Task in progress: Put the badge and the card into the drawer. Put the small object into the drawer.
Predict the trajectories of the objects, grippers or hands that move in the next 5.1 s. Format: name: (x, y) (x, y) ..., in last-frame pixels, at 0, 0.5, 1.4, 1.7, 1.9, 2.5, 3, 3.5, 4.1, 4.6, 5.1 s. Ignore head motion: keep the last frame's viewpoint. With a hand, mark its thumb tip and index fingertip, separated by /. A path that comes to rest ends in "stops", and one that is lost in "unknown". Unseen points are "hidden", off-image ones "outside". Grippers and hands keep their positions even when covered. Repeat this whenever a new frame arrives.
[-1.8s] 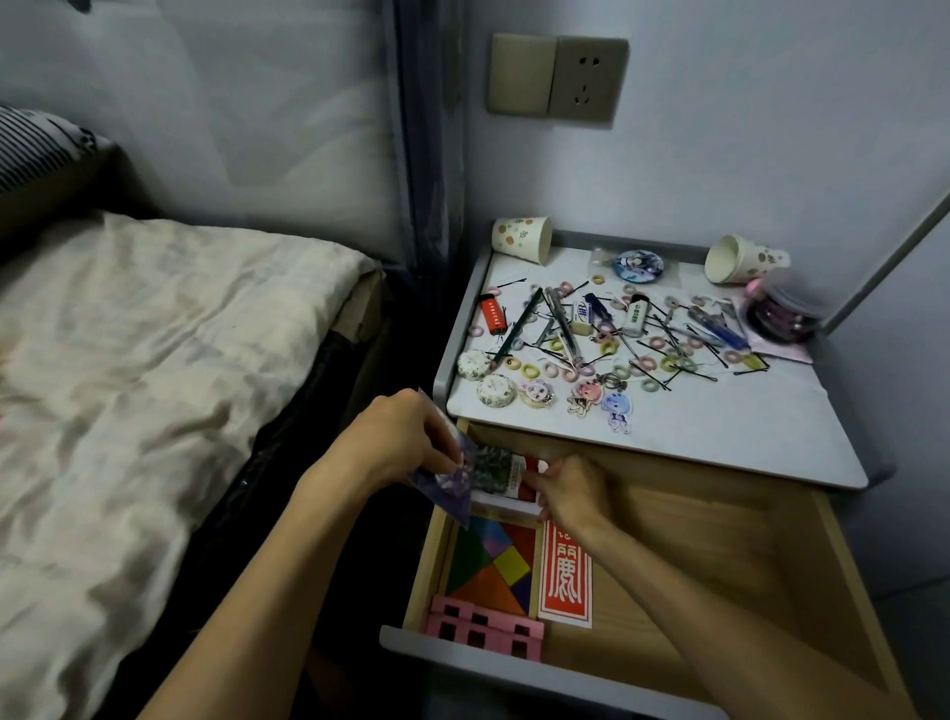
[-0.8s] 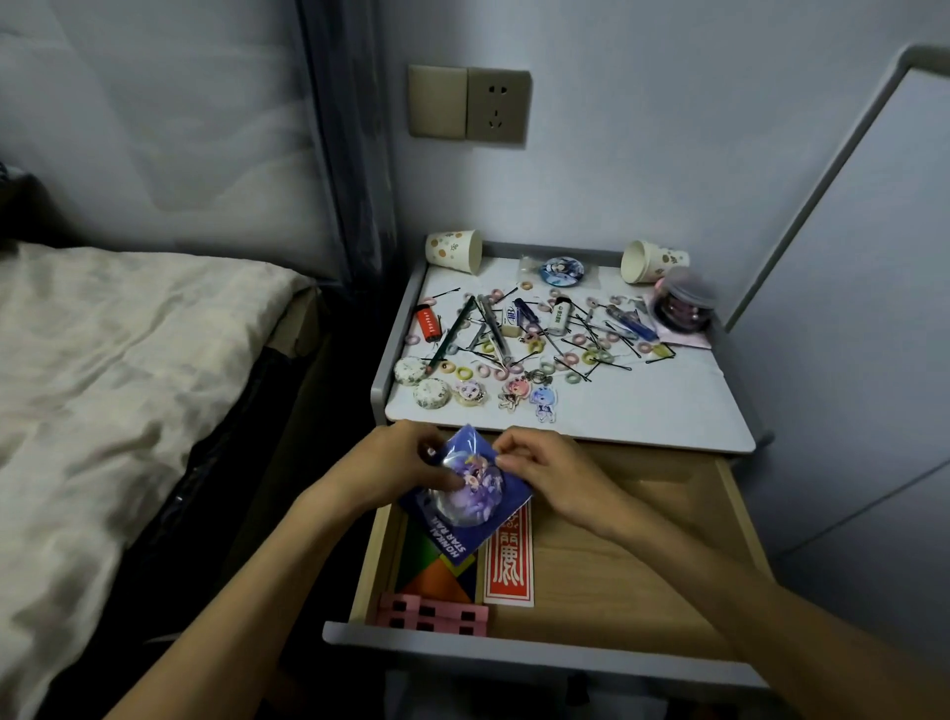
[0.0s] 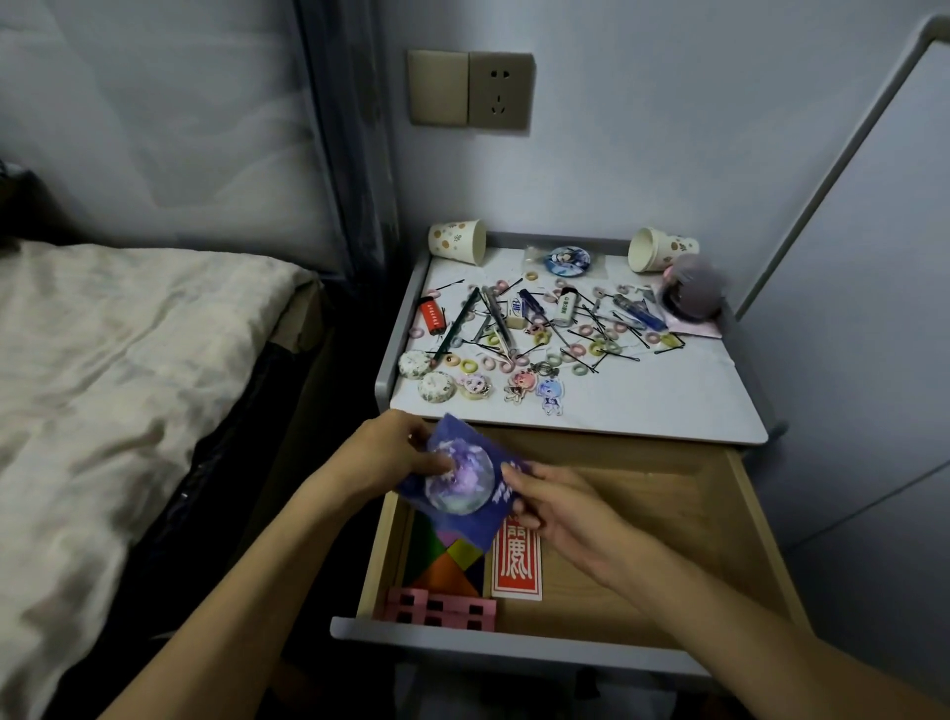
purple badge on a blue card: (462, 481) (451, 536) (444, 547) stops
small pink cartoon badge: (473, 384) (473, 384) (473, 384) (473, 384) (473, 384) (477, 381) (493, 366) (496, 364) (506, 371) (502, 376) (473, 451)
round white patterned badge: (414, 364) (414, 364) (414, 364) (414, 364) (414, 364) hidden hidden (427, 352) hidden hidden (418, 407)
round white patterned badge: (436, 386) (436, 386) (436, 386) (436, 386) (436, 386) (436, 386) (436, 386) (436, 386) (447, 383) (451, 383) (421, 410)
left hand: (454, 460)/(437, 448) (417, 457)/(407, 461) (416, 454)/(408, 458) (415, 439)/(403, 444) (433, 396)/(429, 392) (412, 357)/(423, 323) (421, 355)/(426, 323) (434, 347)/(431, 327) (451, 385)/(462, 356) (456, 386)/(464, 361) (437, 423)/(443, 403)
right hand: (494, 484)/(485, 485) (482, 530)/(478, 545) (475, 544)/(480, 537) (485, 528)/(494, 532) (491, 479)/(498, 480) (464, 393)/(465, 362) (478, 378)/(486, 358) (480, 373)/(490, 355) (490, 386)/(499, 359) (488, 401)/(491, 368) (468, 438)/(462, 435)

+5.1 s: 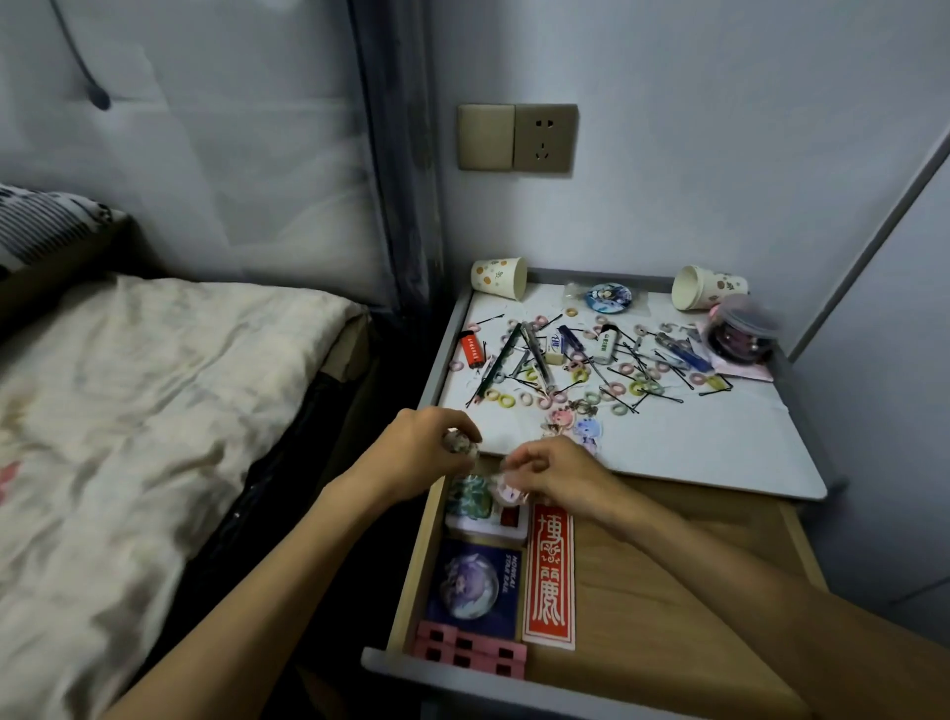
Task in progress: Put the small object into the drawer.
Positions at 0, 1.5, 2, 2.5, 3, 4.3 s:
small pink cartoon badge: (509, 488) (438, 648) stops
round white patterned badge: (456, 441) (480, 496) (491, 487) (493, 504) (488, 531) (487, 656)
round white patterned badge: (459, 444) (480, 500) (494, 490) (494, 507) (488, 531) (485, 656)
left hand: (474, 458)/(480, 438) (483, 522)/(487, 460) (498, 507)/(491, 469) (488, 508)/(496, 475) (451, 497)/(463, 467) (440, 479)/(442, 476)
right hand: (504, 474)/(498, 470) (490, 484)/(480, 500) (494, 492)/(491, 492) (476, 501)/(484, 506) (475, 560)/(488, 543) (508, 595)/(484, 574)

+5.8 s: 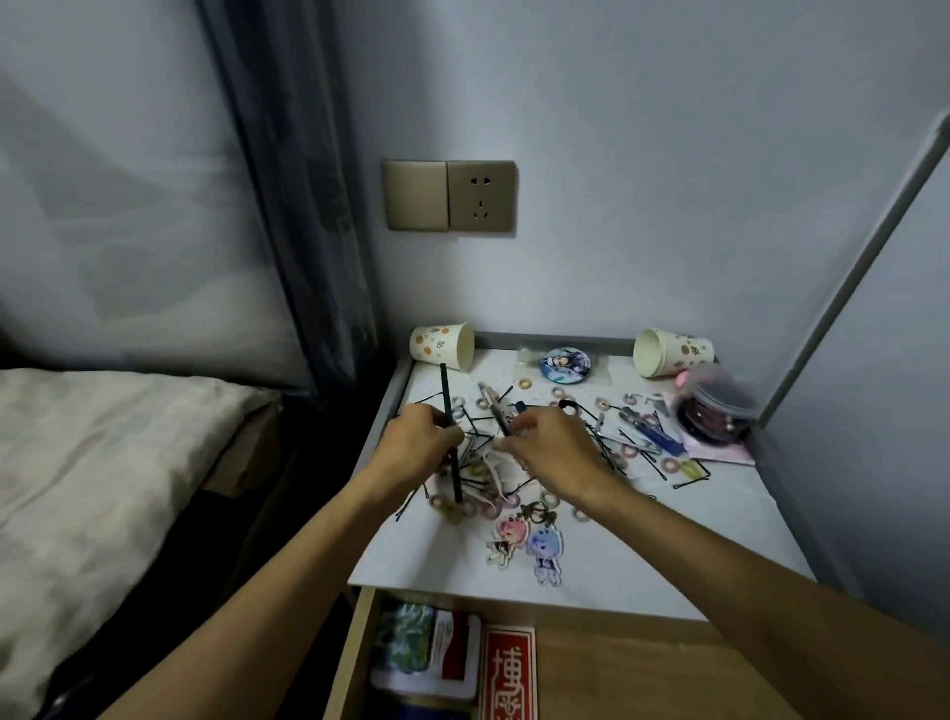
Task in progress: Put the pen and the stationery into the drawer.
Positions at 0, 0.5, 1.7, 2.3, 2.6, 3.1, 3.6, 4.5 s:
dark green pencil: (450, 434) (412, 475) (464, 494) (537, 616) (548, 606) (598, 654) outside outside
clear pen with black grip: (500, 419) (453, 476) (488, 502) (531, 683) (534, 675) (481, 610) (450, 624) (383, 685)
small blue-handled screwdriver: (526, 422) (526, 422) (519, 465) hidden hidden hidden hidden (402, 711)
left hand: (456, 429)/(455, 441) (435, 433)/(443, 446) (476, 439)/(512, 471) (568, 583)/(575, 626) (579, 610)/(575, 644) (528, 568)/(535, 585) (482, 606)/(490, 633) (394, 576)/(422, 593)
right hand: (500, 437)/(509, 433) (459, 479)/(458, 479) (534, 484)/(532, 505) (554, 556)/(546, 536) (569, 520)/(553, 525) (553, 585)/(528, 615) outside (476, 719)/(484, 715)

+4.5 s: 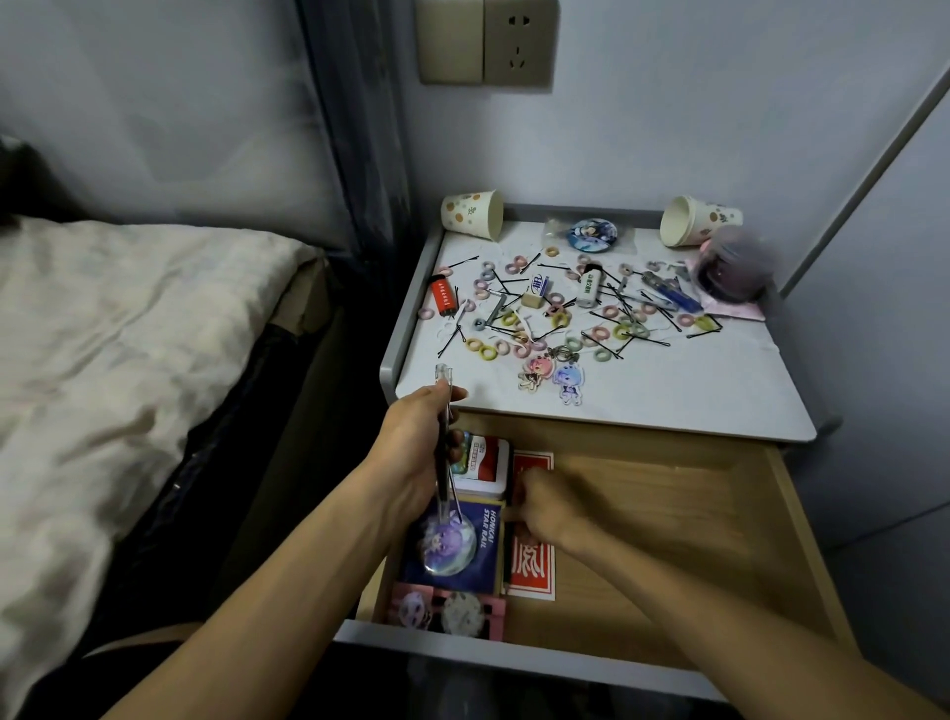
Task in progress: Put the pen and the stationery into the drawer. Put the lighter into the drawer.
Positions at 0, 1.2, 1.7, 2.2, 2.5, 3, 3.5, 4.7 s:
dark green pencil: (505, 542) hidden hidden hidden hidden hidden hidden (533, 524)
clear pen with black grip: (442, 453) (518, 480) (519, 489) (514, 504) stops
small blue-handled screwdriver: (453, 482) (468, 460) (460, 422) (465, 423) (471, 426) (506, 469) (532, 475) (552, 464)
left hand: (445, 382)/(469, 396) (472, 397)/(497, 390) (459, 396)/(451, 373) (467, 400)/(457, 379) (473, 407)/(463, 388) (502, 449)/(487, 436) (447, 445)/(432, 424) (512, 321)/(516, 324)
right hand: (504, 510)/(512, 504) (519, 487)/(514, 491) (517, 498)/(522, 494) (513, 485)/(517, 484) (526, 474)/(527, 484) (503, 487)/(498, 497) (532, 492)/(535, 480) (610, 330)/(610, 343)

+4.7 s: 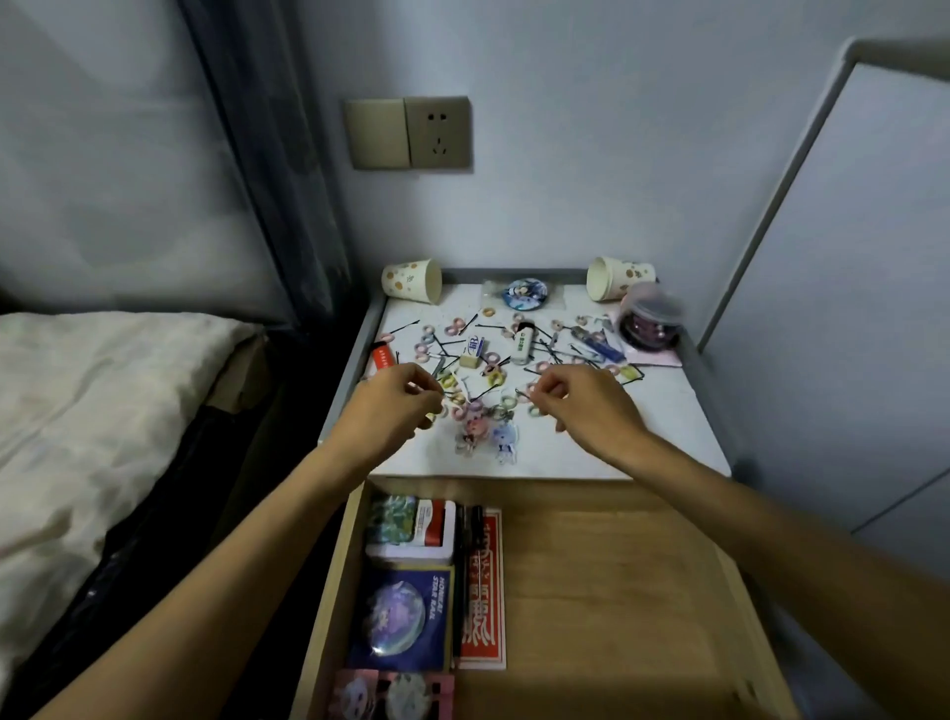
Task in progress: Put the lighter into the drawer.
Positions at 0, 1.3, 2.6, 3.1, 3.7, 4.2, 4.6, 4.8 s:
red lighter: (383, 356) (442, 343) (456, 428) (451, 486) (445, 488) (382, 477) stops
white lighter: (522, 343) hidden (530, 434) hidden hidden (421, 510) (428, 514) (429, 515)
blue lighter: (600, 346) hidden (497, 462) (488, 515) (485, 512) (512, 548) stops
left hand: (437, 392)/(441, 394) (442, 331)/(442, 335) (499, 420)/(507, 439) (488, 471)/(497, 489) (491, 483)/(490, 496) (417, 483)/(425, 470) (422, 488)/(428, 476) (422, 489)/(428, 476)
right hand: (533, 392)/(534, 403) (599, 340)/(596, 333) (496, 436)/(488, 439) (485, 500)/(479, 472) (478, 510)/(482, 502) (507, 544)/(509, 544) (517, 527)/(510, 541) (505, 540)/(502, 545)

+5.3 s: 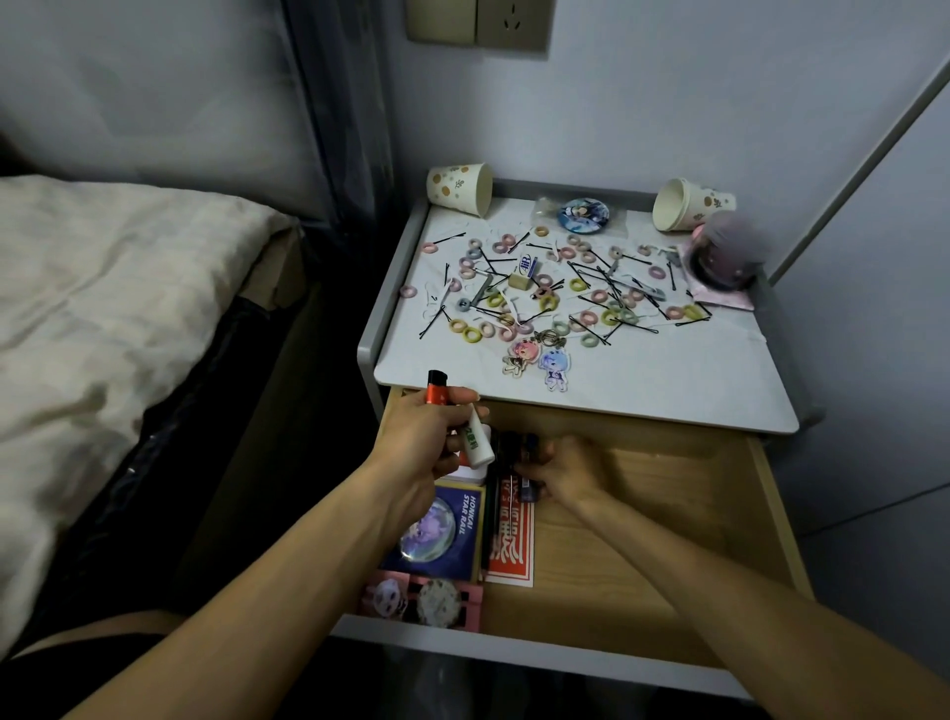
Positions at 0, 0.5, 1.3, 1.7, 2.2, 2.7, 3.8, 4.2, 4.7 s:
red lighter: (436, 395) (492, 432) (550, 463) (562, 477) (543, 470) stops
white lighter: (475, 439) (508, 480) (513, 512) (483, 491) (474, 456) (479, 468) (563, 475) (563, 473) (577, 474)
left hand: (469, 413)/(475, 400) (501, 444)/(525, 447) (549, 469)/(544, 493) (494, 459)/(520, 465) (478, 435)/(481, 405) (485, 428)/(487, 443) (461, 446)/(425, 425) (463, 436)/(429, 419) (500, 375)/(495, 379)
right hand: (516, 470)/(532, 471) (543, 435)/(539, 436) (561, 445)/(543, 451) (559, 466)/(553, 475) (539, 464)/(544, 465) (549, 461)/(559, 461) (561, 479)/(572, 470) (562, 474)/(573, 471) (588, 434)/(595, 441)

